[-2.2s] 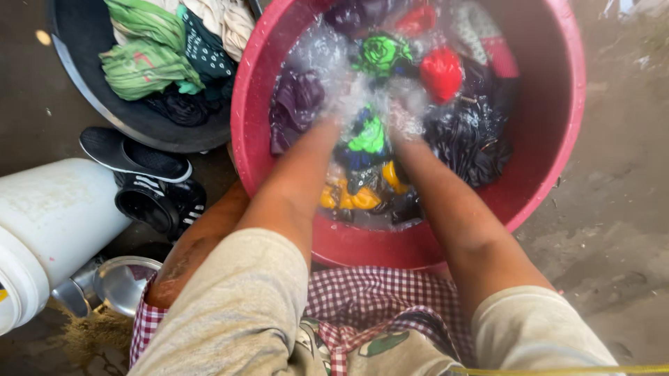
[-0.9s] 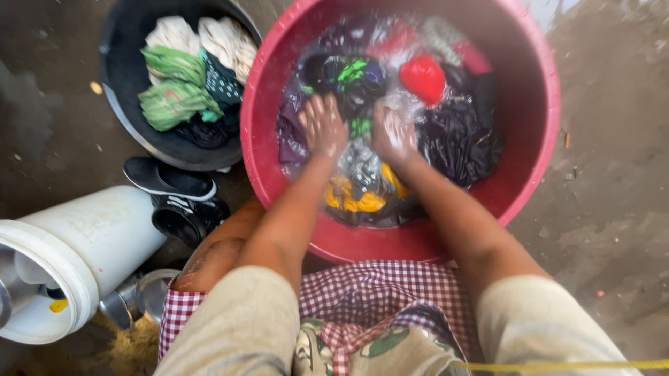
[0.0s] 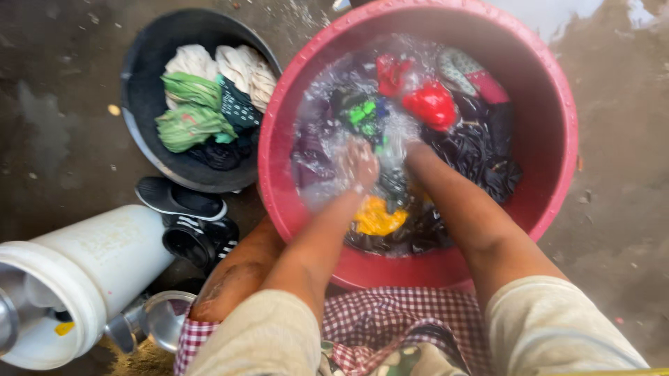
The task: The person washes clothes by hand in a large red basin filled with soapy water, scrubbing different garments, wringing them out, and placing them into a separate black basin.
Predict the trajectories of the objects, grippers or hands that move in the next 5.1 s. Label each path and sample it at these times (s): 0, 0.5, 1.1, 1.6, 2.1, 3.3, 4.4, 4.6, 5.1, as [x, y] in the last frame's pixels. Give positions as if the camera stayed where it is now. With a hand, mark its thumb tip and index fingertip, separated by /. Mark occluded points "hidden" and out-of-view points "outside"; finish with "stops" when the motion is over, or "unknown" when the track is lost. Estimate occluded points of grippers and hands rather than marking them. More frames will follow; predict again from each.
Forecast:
black garment with neon green print: [364, 120] [369, 82] [420, 95] [392, 108] [370, 111] [416, 201] [431, 158] [386, 155] [376, 161]
left hand: [372, 147]/[362, 131] [353, 108]/[349, 87] [388, 107]/[386, 75] [378, 138]/[376, 112] [367, 123]/[362, 102] [418, 219]/[400, 122] [414, 157]/[405, 118] [365, 136]/[360, 106] [374, 139]/[340, 111]
right hand: [379, 130]/[376, 110] [372, 122]/[362, 108] [431, 142]/[439, 107] [394, 88]/[395, 76] [371, 118]/[373, 104] [427, 251]/[420, 207] [503, 161]/[438, 104] [439, 197]/[377, 141] [372, 188]/[358, 170]

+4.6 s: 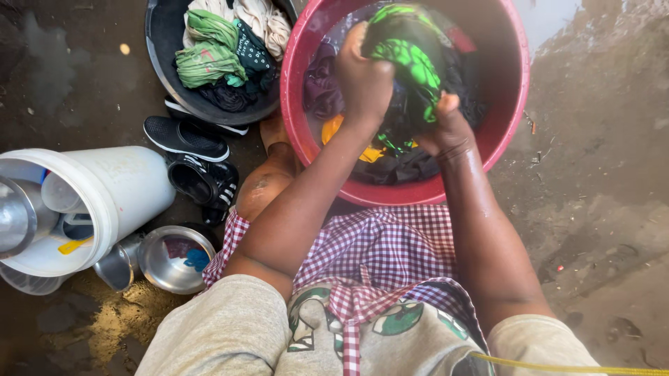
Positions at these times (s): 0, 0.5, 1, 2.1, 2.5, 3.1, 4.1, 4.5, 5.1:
black garment with neon green print: [411, 73] [395, 91] [405, 123] [389, 108] [418, 115] [408, 131] [523, 82] [513, 70] [481, 74]
left hand: [396, 51]/[395, 24] [397, 68]/[367, 46] [370, 109]/[416, 55] [405, 88]/[394, 69] [409, 86]/[408, 11] [414, 108]/[414, 78] [424, 97]/[429, 115] [425, 93]/[444, 120] [420, 89]/[426, 83]
right hand: [457, 100]/[399, 71] [392, 111]/[378, 102] [418, 160]/[390, 138] [357, 154]/[374, 122] [430, 157]/[390, 138] [377, 149]/[388, 123] [533, 91]/[502, 83] [460, 109]/[457, 103] [424, 114]/[462, 92]

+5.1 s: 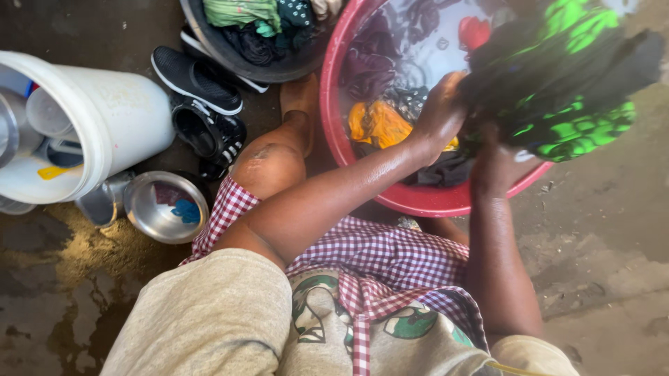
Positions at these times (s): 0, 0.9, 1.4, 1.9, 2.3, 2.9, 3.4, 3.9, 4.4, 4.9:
black garment with neon green print: [554, 89] [334, 29] [292, 42] stops
yellow patterned cloth: [382, 124] [382, 124] [392, 127] [420, 111] [553, 129] [421, 132] [441, 107] [459, 143] [435, 132] [462, 115]
left hand: [480, 90]/[486, 86] [332, 7]/[317, 5] [443, 35]/[423, 23] [453, 36]/[438, 21] [452, 44]/[439, 17] [451, 61]/[434, 25] [448, 66]/[439, 73] [494, 151]/[494, 152] [428, 88]/[434, 104] [445, 84]/[455, 75]
right hand: [481, 117]/[525, 103] [455, 104]/[468, 92] [402, 142]/[422, 126] [439, 114]/[428, 105] [634, 133]/[644, 104] [413, 105]/[419, 84] [476, 104]/[467, 96] [487, 115]/[478, 130] [441, 131]/[440, 118] [495, 92]/[496, 102]

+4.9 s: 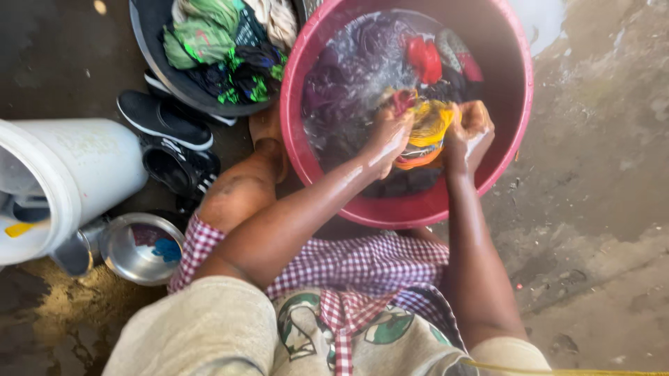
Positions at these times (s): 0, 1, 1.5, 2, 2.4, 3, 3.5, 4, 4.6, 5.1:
yellow patterned cloth: [423, 131] [399, 139] [464, 153] [467, 132] [404, 114] [495, 75] [382, 103] [389, 140] [417, 167] [396, 141]
left hand: [405, 102]/[414, 93] [422, 65]/[411, 51] [432, 165]/[437, 128] [494, 175]/[498, 129] [463, 87]/[431, 88] [433, 80]/[411, 103] [375, 58]/[388, 69] [459, 113]/[419, 112] [458, 59]/[500, 73] [452, 108]/[452, 90]
right hand: [450, 107]/[453, 115] [393, 120]/[399, 115] [498, 169]/[503, 132] [490, 159]/[458, 108] [434, 110]/[416, 82] [544, 76]/[527, 53] [476, 110]/[460, 85] [425, 123]/[398, 113] [459, 176]/[406, 154] [387, 148]/[395, 117]

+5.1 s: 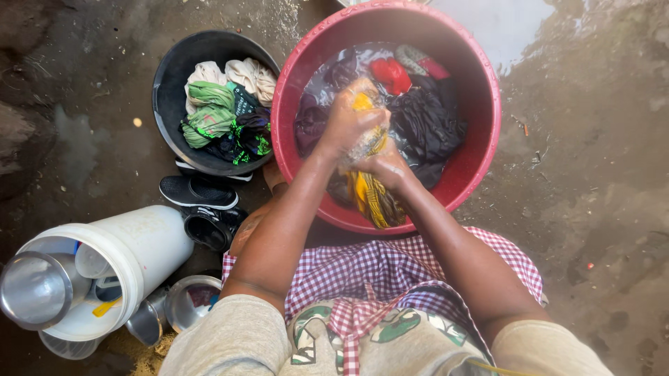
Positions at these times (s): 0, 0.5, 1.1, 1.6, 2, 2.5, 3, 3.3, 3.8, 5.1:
yellow patterned cloth: [368, 157] [373, 129] [458, 85] [457, 89] [462, 74] [354, 121] [230, 126] stops
dark purple garment: [311, 120] [311, 120] [311, 120] [311, 120] [311, 120] [311, 120] [313, 143] [335, 143] [369, 143] [361, 83]
left hand: [385, 115]/[381, 100] [382, 95]/[361, 80] [429, 163]/[419, 109] [427, 152]/[419, 121] [428, 158]/[400, 98] [414, 102]/[400, 91] [301, 59]/[301, 59] [304, 57]/[304, 60] [326, 69]/[325, 68] [355, 117]/[338, 104]
right hand: [352, 166]/[354, 138] [362, 138]/[370, 119] [430, 123]/[429, 88] [428, 132]/[423, 90] [436, 109]/[436, 92] [348, 111]/[336, 101] [317, 109]/[324, 100] [341, 122]/[349, 114] [377, 146]/[392, 148] [383, 133]/[385, 109]

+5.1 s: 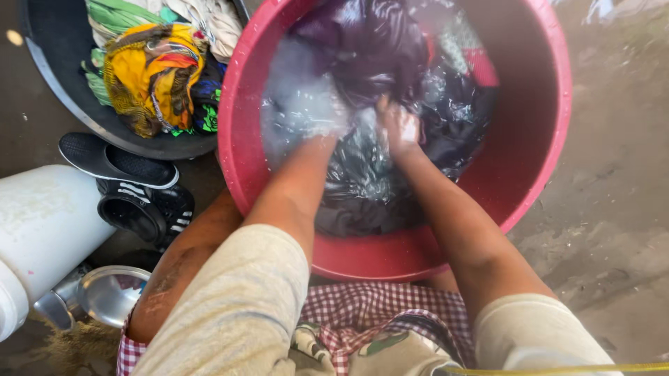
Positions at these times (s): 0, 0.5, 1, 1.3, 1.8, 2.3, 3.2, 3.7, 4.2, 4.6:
dark purple garment: [368, 50] [369, 85] [388, 69] [381, 83] [395, 162] [367, 144] [394, 135] [380, 143] [346, 159] [393, 145]
left hand: [352, 96]/[333, 74] [319, 157]/[327, 137] [359, 74]/[355, 50] [342, 82]/[342, 55] [383, 178]/[382, 149] [359, 130]/[354, 137] [415, 212]/[403, 187] [376, 127]/[372, 157] [364, 103]/[376, 108] [386, 131]/[392, 143]
right hand: [382, 119]/[391, 89] [398, 172]/[400, 142] [412, 113]/[427, 85] [419, 101]/[423, 89] [377, 257]/[407, 236] [375, 182]/[389, 173] [429, 130]/[400, 132] [402, 150]/[402, 134] [319, 246]/[333, 202] [413, 144]/[416, 135]

